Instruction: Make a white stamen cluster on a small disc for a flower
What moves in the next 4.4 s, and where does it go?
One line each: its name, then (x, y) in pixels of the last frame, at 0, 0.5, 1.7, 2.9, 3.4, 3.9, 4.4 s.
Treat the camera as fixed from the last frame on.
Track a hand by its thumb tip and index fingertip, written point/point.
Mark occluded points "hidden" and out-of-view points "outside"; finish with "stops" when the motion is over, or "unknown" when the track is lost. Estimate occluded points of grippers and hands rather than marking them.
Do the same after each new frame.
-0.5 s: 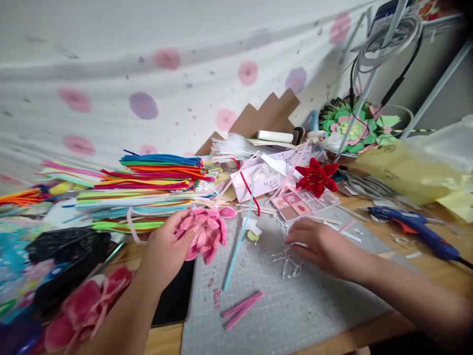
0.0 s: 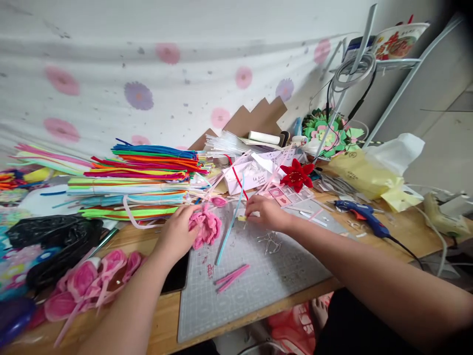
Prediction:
small yellow disc: (242, 218) (265, 224) (264, 233) (245, 215) (259, 228) (256, 222) (233, 211)
left hand: (198, 222)/(201, 209) (270, 222)/(268, 218) (266, 227)/(260, 228) (250, 213)/(246, 218) (263, 225)/(261, 229) (262, 220)/(259, 224) (230, 207)/(235, 216)
right hand: (249, 219)/(248, 221) (268, 224)/(267, 225) (269, 233)/(266, 229) (270, 229)/(268, 233) (266, 222)/(263, 225) (275, 218)/(267, 216) (213, 195)/(210, 199)

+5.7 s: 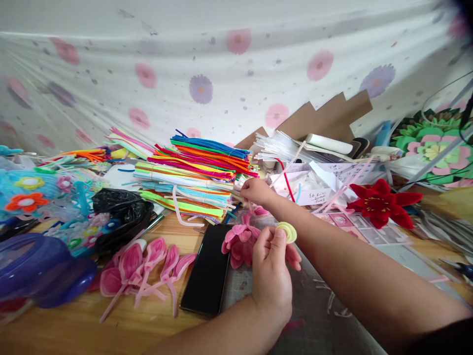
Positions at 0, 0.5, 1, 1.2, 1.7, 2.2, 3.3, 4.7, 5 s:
small yellow disc: (286, 233) (290, 235) (347, 283) (351, 296) (360, 296) (350, 288) (353, 297) (354, 301) (350, 299)
left hand: (279, 226)/(289, 241) (285, 228)/(293, 243) (354, 283)/(350, 294) (371, 312)/(357, 307) (359, 292)/(354, 292) (355, 285)/(351, 294) (357, 295)/(344, 304) (366, 303)/(351, 308) (366, 304)/(349, 310)
right hand: (238, 194)/(241, 192) (255, 188)/(251, 191) (369, 295)/(344, 267) (360, 299)/(348, 291) (364, 300)/(357, 294) (360, 298)/(351, 286) (368, 292)/(370, 298) (356, 286)/(353, 292) (363, 303)/(346, 300)

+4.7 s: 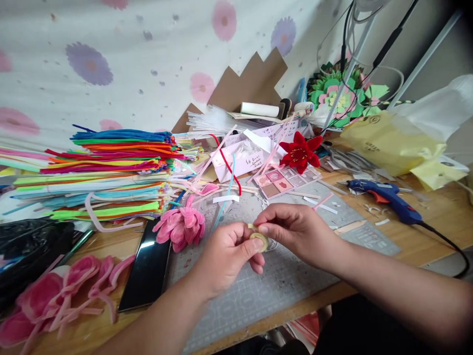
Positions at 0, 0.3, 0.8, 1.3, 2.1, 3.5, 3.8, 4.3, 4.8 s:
small yellow disc: (258, 242) (254, 241) (259, 234) (258, 230) (255, 227) (258, 232) (259, 225) (257, 231) (260, 236)
left hand: (266, 239)/(259, 248) (266, 240)/(257, 250) (258, 228)/(254, 241) (254, 227)/(249, 230) (254, 229)/(248, 234) (258, 228)/(259, 235) (259, 228)/(258, 223) (254, 227)/(255, 227) (253, 232)/(260, 233)
right hand: (257, 229)/(258, 234) (261, 240)/(249, 244) (260, 243)/(248, 240) (257, 242)/(245, 226) (252, 233)/(247, 228) (263, 225)/(257, 221) (259, 222)/(260, 223) (254, 226)/(260, 227) (255, 229)/(260, 230)

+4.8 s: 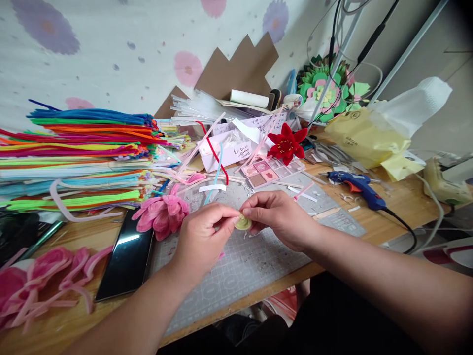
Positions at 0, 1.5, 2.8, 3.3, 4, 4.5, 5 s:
small yellow disc: (242, 222) (233, 209) (236, 224) (222, 223) hidden hidden hidden
bunch of white stamens: (251, 234) (251, 234) (251, 214) (243, 222) (246, 219) (250, 219) (249, 220)
left hand: (237, 218)/(243, 220) (238, 208)/(233, 212) (246, 219)/(246, 214) (245, 220)/(242, 225) (248, 218)/(241, 225) (247, 223)/(243, 222) (246, 221)/(245, 218)
right hand: (237, 214)/(243, 216) (246, 199)/(246, 204) (259, 213)/(264, 213) (237, 225)/(248, 220) (245, 211)/(256, 201) (257, 200)/(267, 195) unknown

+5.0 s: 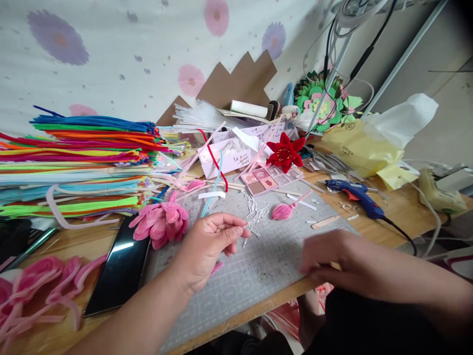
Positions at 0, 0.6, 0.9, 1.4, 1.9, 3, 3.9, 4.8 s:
bunch of white stamens: (249, 229) (242, 225) (241, 217) (239, 217) (230, 214) (230, 216) (241, 215) (230, 213)
left hand: (246, 229)/(245, 227) (234, 217)/(232, 221) (231, 214)/(229, 221) (235, 215)/(231, 221) (229, 212)/(227, 217) (232, 217)/(223, 222) (242, 218)/(237, 224) (233, 216)/(228, 221)

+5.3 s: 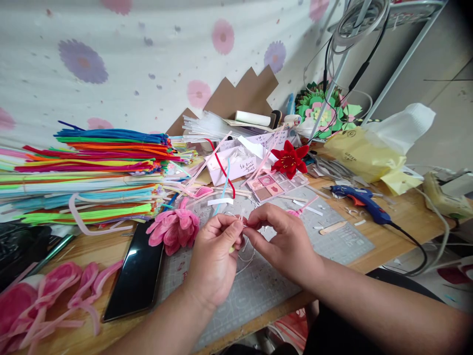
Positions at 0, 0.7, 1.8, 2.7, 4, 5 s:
bunch of white stamens: (243, 221) (243, 219) (255, 226) (257, 233) (243, 217) (258, 228)
left hand: (248, 221)/(238, 226) (251, 222)/(243, 227) (254, 222)/(255, 229) (258, 234)/(254, 236) (248, 223)/(245, 229) (257, 232)/(256, 242)
right hand: (247, 226)/(249, 229) (299, 282)/(299, 299) (250, 218)/(260, 223) (251, 223)/(262, 225) (268, 234)/(263, 237) (264, 230)/(266, 226)

